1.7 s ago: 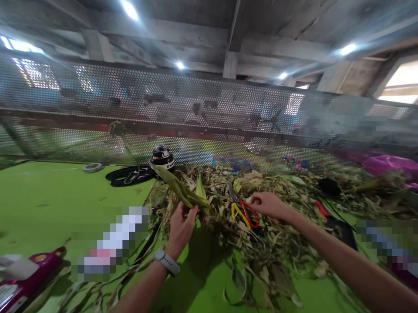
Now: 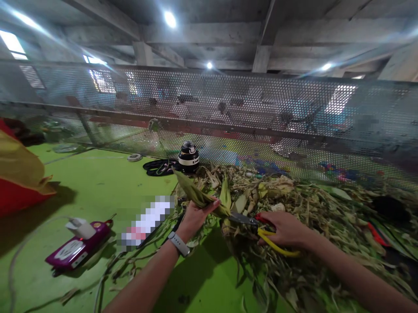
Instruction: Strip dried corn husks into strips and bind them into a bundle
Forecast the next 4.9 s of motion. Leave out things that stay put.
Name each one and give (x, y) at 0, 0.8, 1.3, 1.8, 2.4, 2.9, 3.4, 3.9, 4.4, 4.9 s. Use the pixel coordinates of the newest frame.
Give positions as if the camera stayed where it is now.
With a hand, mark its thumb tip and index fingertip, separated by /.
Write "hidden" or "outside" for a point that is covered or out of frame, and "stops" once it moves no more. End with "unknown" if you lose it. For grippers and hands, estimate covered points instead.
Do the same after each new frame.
red and yellow handled shears: (259, 226) (260, 222) (254, 221) (254, 225) (255, 213) (264, 210) stops
olive green corn husk: (195, 192) (199, 191) (207, 192) (207, 194) (196, 191) (203, 194) (222, 212) (246, 240) (247, 231) (246, 239)
left hand: (220, 203)/(218, 203) (221, 203)/(219, 203) (230, 209)/(229, 209) (231, 211)/(230, 214) (217, 195)/(217, 196) (219, 198)/(219, 196) (232, 222)/(230, 208) (248, 247)/(241, 225) (236, 225)/(232, 225) (242, 236)/(243, 230)
right hand: (259, 244)/(260, 226) (262, 235)/(263, 217) (257, 230)/(260, 211) (266, 224)/(264, 220) (256, 218)/(261, 213) (216, 232)/(223, 231) (229, 200)/(223, 205) (252, 230)/(245, 224) (261, 219)/(260, 221) (255, 225)/(255, 226)

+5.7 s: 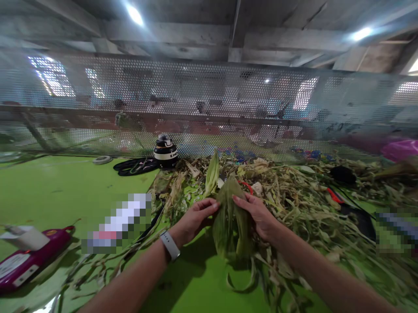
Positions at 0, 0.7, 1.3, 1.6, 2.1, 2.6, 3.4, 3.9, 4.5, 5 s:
olive green corn husk: (231, 218) (229, 240) (232, 232) (232, 224) (226, 202) (226, 201) (226, 192) (227, 192) (227, 195) (227, 185)
left hand: (220, 207)/(218, 208) (221, 211)/(228, 217) (211, 193)/(211, 192) (223, 214)/(227, 208) (221, 209)/(220, 206) (223, 207)/(221, 201) (227, 218)/(226, 218) (228, 218)/(226, 216) (228, 216)/(227, 216) (223, 210)/(219, 212)
right hand: (232, 200)/(228, 199) (226, 229)/(218, 223) (226, 220)/(222, 215) (228, 210)/(226, 207) (234, 198)/(231, 198) (230, 206)/(227, 202) (227, 211)/(225, 207) (227, 209)/(225, 206) (225, 213)/(225, 210) (230, 202)/(229, 199)

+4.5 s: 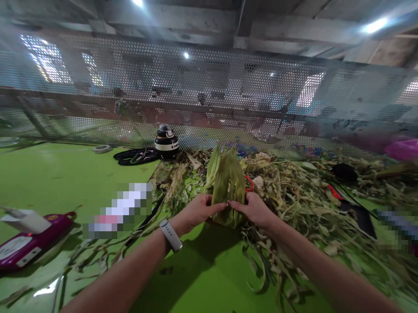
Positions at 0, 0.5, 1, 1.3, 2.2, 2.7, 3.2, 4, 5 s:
olive green corn husk: (229, 187) (229, 177) (233, 188) (233, 200) (267, 216) (235, 214) (232, 211) (227, 204) (227, 193)
pale green corn husk piece: hidden hidden hidden hidden (202, 237) (221, 262) stops
left hand: (230, 207)/(229, 207) (224, 201)/(221, 203) (220, 194)/(223, 191) (223, 193)/(224, 188) (216, 190)/(214, 196) (238, 209)/(227, 219) (232, 207)/(233, 203) (229, 199)/(228, 201) (227, 205)/(225, 204)
right hand: (227, 205)/(226, 202) (232, 194)/(231, 191) (234, 206)/(230, 205) (233, 202)/(226, 205) (249, 179)/(250, 185) (234, 191)/(234, 196) (232, 194)/(236, 199) (231, 196)/(235, 203) (231, 199)/(235, 204)

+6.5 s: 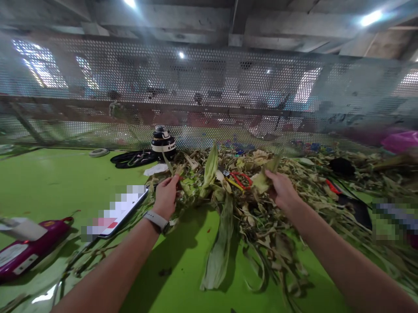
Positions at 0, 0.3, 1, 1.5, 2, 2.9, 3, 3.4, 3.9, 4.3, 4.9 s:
olive green corn husk: (265, 177) (243, 196) (227, 196) (229, 203) (228, 200) (228, 202) (228, 202) (227, 202) (226, 203) stops
left hand: (183, 174)/(184, 181) (207, 185)/(203, 181) (228, 205)/(217, 208) (227, 204)/(226, 200) (228, 204)/(219, 208) (228, 209)/(227, 213) (227, 210)/(227, 213) (227, 210)/(225, 214) (226, 211)/(226, 215) stops
right hand: (260, 171)/(262, 174) (238, 184)/(238, 188) (227, 197)/(233, 199) (232, 205)/(232, 199) (230, 202)/(234, 200) (229, 208)/(228, 209) (229, 208)/(228, 209) (229, 208)/(228, 209) (230, 209)/(233, 213) stops

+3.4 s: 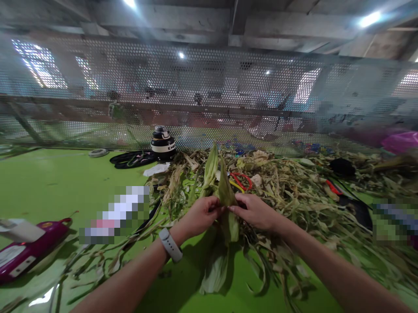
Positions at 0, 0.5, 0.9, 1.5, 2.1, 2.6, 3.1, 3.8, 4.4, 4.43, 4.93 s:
olive green corn husk: (228, 203) (226, 203) (226, 203) (225, 205) (225, 205) (223, 224) (318, 189) (226, 209) (227, 201) stops
left hand: (227, 211)/(226, 215) (226, 211)/(227, 216) (225, 212)/(225, 217) (224, 212)/(225, 216) (220, 215)/(221, 220) (213, 203)/(210, 205) (197, 186)/(196, 186) (227, 204)/(223, 205) (227, 209)/(223, 209) (227, 209)/(223, 209) (229, 212)/(231, 214)
right hand: (230, 208)/(228, 210) (230, 210)/(234, 214) (231, 210)/(235, 214) (231, 211)/(232, 213) (233, 217)/(228, 217) (221, 229)/(218, 229) (300, 205)/(285, 198) (226, 207)/(228, 206) (229, 205)/(230, 208) (228, 206)/(229, 210) (233, 212)/(230, 216)

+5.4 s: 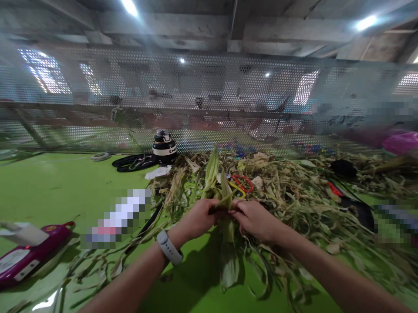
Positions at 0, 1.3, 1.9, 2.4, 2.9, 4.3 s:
olive green corn husk: (226, 206) (214, 201) (223, 204) (222, 214) (220, 210) (222, 197)
left hand: (225, 214)/(227, 221) (212, 196)/(208, 202) (222, 214)/(221, 217) (228, 207)/(225, 213) (223, 201)/(223, 208) (209, 194)/(220, 194)
right hand: (232, 213)/(232, 219) outside (230, 214)/(228, 205) (236, 211)/(229, 200) (201, 285)/(200, 271) (222, 206)/(228, 208)

